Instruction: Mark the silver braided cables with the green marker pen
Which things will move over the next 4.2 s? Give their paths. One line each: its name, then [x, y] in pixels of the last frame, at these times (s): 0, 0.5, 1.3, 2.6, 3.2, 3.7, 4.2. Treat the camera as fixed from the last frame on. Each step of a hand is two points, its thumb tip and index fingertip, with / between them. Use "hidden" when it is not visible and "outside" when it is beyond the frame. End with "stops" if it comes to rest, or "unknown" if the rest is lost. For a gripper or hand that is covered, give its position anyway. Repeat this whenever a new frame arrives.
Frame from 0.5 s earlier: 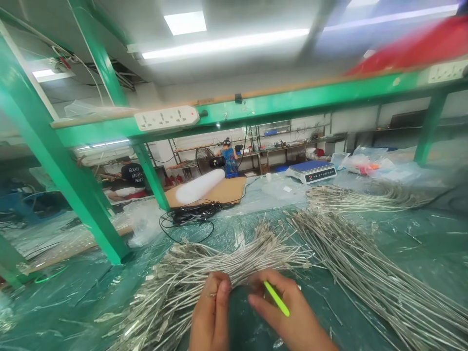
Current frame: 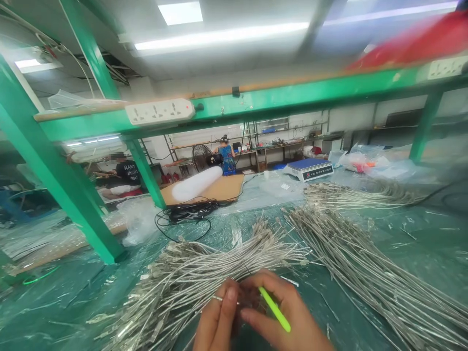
green marker pen: [273, 307] [278, 320] [284, 292] [280, 313] [290, 297] [281, 312] [287, 291]
silver braided cable: [231, 301] [237, 307] [236, 291] [228, 288] [218, 285] [227, 288] [233, 282]
right hand: [245, 318]/[240, 298] [248, 318]/[248, 322] [253, 285]/[263, 303] [256, 297]/[257, 306] [262, 282]/[265, 291] [255, 293]/[257, 307] [259, 275]/[267, 296]

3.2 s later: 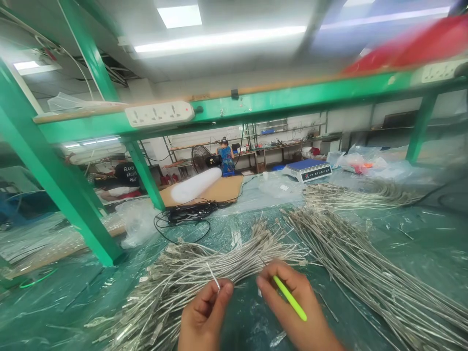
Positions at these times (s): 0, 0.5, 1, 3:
green marker pen: [289, 297] [280, 312] [286, 291] [283, 301]
silver braided cable: [218, 286] [227, 289] [232, 283] [250, 287]
left hand: [235, 285]/[234, 291] [244, 291]/[243, 301] [232, 290]/[237, 278] [254, 297]/[259, 297]
right hand: [261, 282]/[265, 291] [254, 294]/[256, 307] [258, 275]/[267, 297] [255, 292]/[252, 296]

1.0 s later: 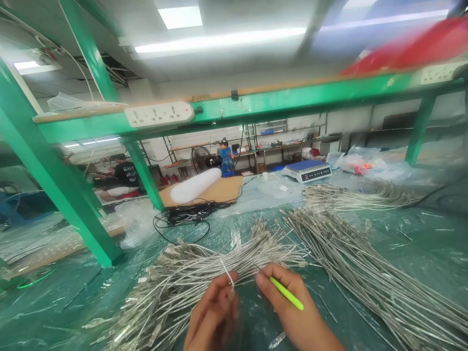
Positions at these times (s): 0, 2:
green marker pen: [285, 292] [282, 302]
silver braided cable: [232, 284] [249, 288]
left hand: [231, 291]/[236, 279] [253, 298]/[258, 298]
right hand: [257, 276]/[266, 298] [254, 293]/[251, 297]

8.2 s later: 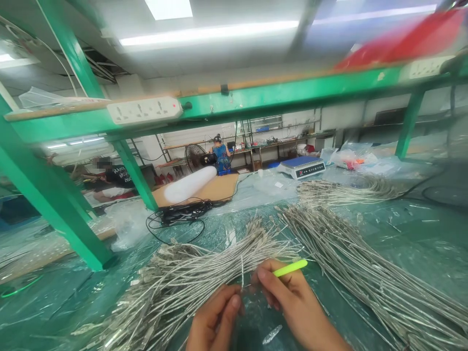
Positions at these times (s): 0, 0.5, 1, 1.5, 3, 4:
green marker pen: [288, 269] [286, 266] [284, 265] [282, 266] [277, 306] [287, 301]
silver braided cable: hidden hidden [242, 284] [239, 284] [243, 289] [231, 288]
right hand: [258, 267]/[257, 291] [257, 266]/[259, 292] [255, 264]/[255, 288] [255, 264]/[250, 283] [243, 302]/[243, 294] [254, 276]/[251, 285]

